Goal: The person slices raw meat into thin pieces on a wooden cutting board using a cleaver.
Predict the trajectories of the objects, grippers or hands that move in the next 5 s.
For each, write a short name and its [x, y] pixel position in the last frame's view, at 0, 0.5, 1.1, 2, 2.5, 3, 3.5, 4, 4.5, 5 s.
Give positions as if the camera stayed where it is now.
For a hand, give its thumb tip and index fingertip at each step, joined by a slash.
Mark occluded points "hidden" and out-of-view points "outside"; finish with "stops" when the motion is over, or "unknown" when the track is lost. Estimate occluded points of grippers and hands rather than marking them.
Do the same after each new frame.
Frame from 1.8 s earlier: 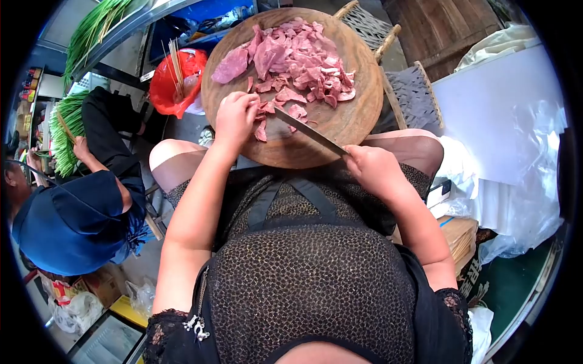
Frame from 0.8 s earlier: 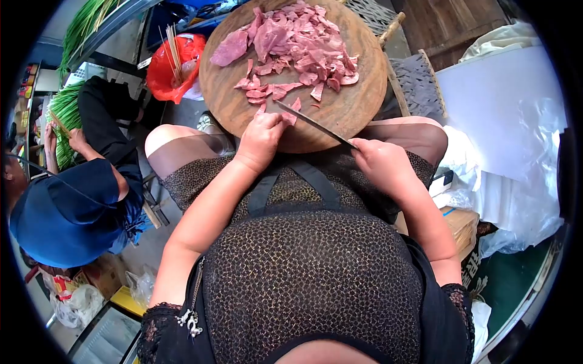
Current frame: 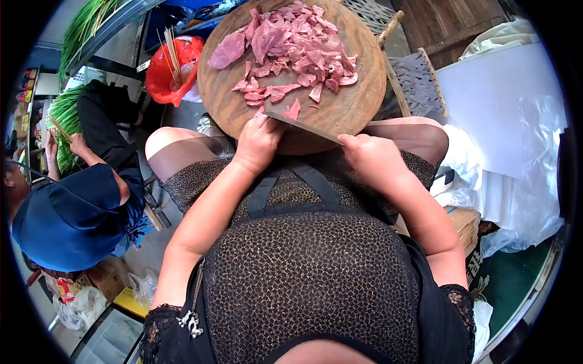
steel cleaver: [306, 131] [278, 140] [315, 102] [335, 89] [314, 111] [307, 130] [313, 100] [291, 91] [304, 72] [300, 113]
thick chunk of raw meat: [267, 41] [267, 41] [267, 41] [267, 41] [267, 41] [267, 41] [266, 38] [262, 16] [276, 107] [277, 110]
small slice of raw meat: hidden hidden hidden [287, 82] [283, 107] [284, 101] [280, 101] hidden hidden hidden
left hand: [279, 134]/[287, 123] [240, 84]/[237, 78] [261, 67]/[261, 62] [283, 88]/[281, 78] [276, 124]/[278, 111] [278, 121]/[283, 115] [265, 47]/[263, 32] [261, 24]/[260, 3] [282, 118]/[267, 86] [279, 125]/[284, 106]
right hand: [349, 148]/[351, 146] [322, 157]/[324, 154] [352, 128]/[352, 124] [365, 124]/[364, 123] [353, 142]/[352, 134] [349, 142]/[348, 138] [353, 129]/[351, 124] [326, 108]/[330, 106] [338, 99]/[339, 97] [343, 143]/[339, 128]

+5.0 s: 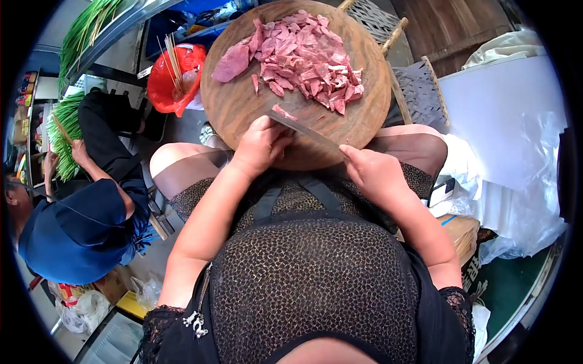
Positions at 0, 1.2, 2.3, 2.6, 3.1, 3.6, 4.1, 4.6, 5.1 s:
steel cleaver: [306, 133] [300, 128] [301, 130] [292, 124] [263, 111] [300, 130] [268, 119] [295, 129] [276, 125]
thick chunk of raw meat: [281, 126] [282, 130] [285, 135] [282, 131] [281, 130] [283, 137] stops
left hand: [284, 142]/[289, 123] [289, 155]/[294, 117] stops
right hand: [348, 164]/[344, 148] [349, 152]/[346, 142] [350, 150]/[352, 146] [344, 145]/[344, 142] [308, 128]/[307, 122] [350, 151]/[346, 142] [315, 135]/[317, 133] [344, 149]/[340, 138] [328, 143]/[329, 142]

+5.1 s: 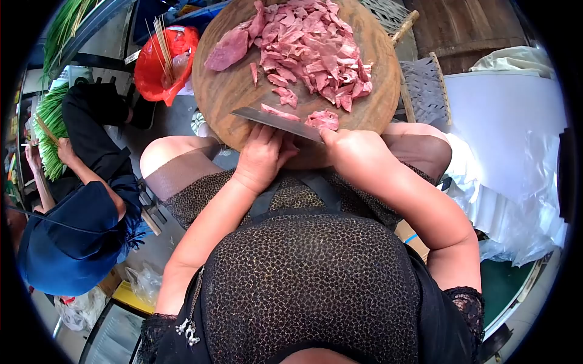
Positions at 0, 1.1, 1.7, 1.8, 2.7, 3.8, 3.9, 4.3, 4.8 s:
steel cleaver: [279, 124] [296, 133] [281, 128] [276, 126] [296, 136] [299, 140] [297, 140] [291, 137] [274, 117]
left hand: [290, 153]/[291, 121] [290, 153]/[288, 127] [291, 154]/[288, 127] [290, 153]/[288, 127] [291, 153]/[287, 129] stops
right hand: [335, 147]/[335, 144] [348, 158]/[344, 148] [337, 150]/[338, 147] [328, 146]/[330, 144] [350, 160]/[347, 151] [350, 163]/[347, 152] [349, 163]/[347, 154] [347, 162]/[347, 157] [310, 133]/[310, 127]

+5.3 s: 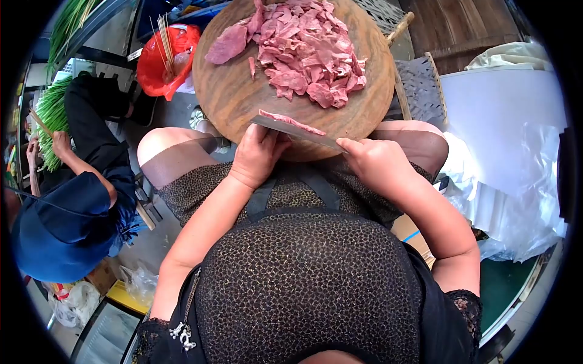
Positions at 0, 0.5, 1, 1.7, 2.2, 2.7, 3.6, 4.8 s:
steel cleaver: [296, 132] [258, 117] [296, 132] [249, 118] [295, 137] [276, 130] [293, 140] [299, 114]
thick chunk of raw meat: [281, 135] [279, 134] [280, 136] [278, 135] [279, 139] [279, 140] [276, 143] [275, 124]
right hand: [348, 156]/[344, 143] [311, 135]/[311, 133] [347, 157]/[342, 144] [301, 130]/[302, 127] [347, 160]/[343, 148] [332, 150]/[333, 148] [350, 163]/[348, 156] [341, 140]/[338, 132]

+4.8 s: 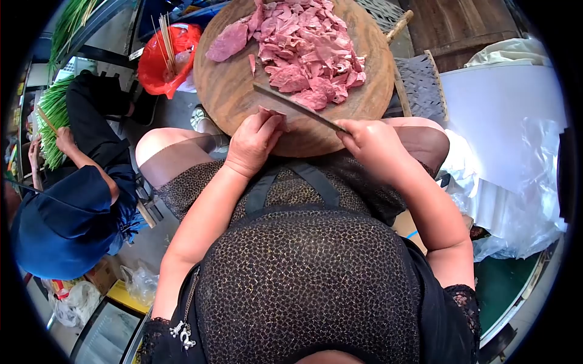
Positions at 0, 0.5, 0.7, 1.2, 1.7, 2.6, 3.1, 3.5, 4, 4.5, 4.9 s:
steel cleaver: [299, 108] [296, 129] [289, 127] [258, 115] [296, 125] [253, 114] [301, 130] [297, 132] [262, 119] [280, 114] [292, 134]
thick chunk of raw meat: [275, 119] [275, 131] [275, 132] [274, 126] [277, 128] [276, 126] [277, 128] [272, 123] [272, 127] [275, 122] [274, 130]
right hand: [341, 134]/[338, 126] [352, 153]/[348, 145] [348, 150]/[348, 148] [309, 130]/[312, 131] [345, 147]/[340, 135] [305, 127]/[307, 126] [347, 151]/[344, 141] [350, 153]/[351, 150] [313, 137]/[314, 137] [326, 134]/[324, 128] [346, 153]/[344, 147]

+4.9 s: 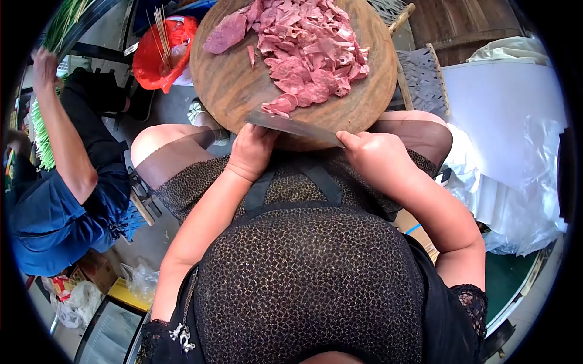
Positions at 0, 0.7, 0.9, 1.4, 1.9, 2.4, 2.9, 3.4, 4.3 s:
steel cleaver: [294, 128] [266, 89] [287, 113] [296, 129] [269, 94] [297, 129] [285, 123] [326, 61] [358, 70]
left hand: [278, 133]/[282, 117] [280, 134]/[281, 121] [275, 136]/[280, 125] [274, 135]/[281, 120] [271, 137]/[281, 120] [270, 140]/[278, 124] [271, 140]/[276, 126] [256, 79]/[263, 71] [290, 91]/[283, 93]
right hand: [350, 148]/[348, 142] [307, 113]/[311, 110] [334, 137]/[333, 129] [352, 149]/[354, 150] [315, 124]/[316, 120] [343, 151]/[343, 147] [330, 148]/[337, 147] [347, 110]/[345, 93] [366, 115]/[364, 110]

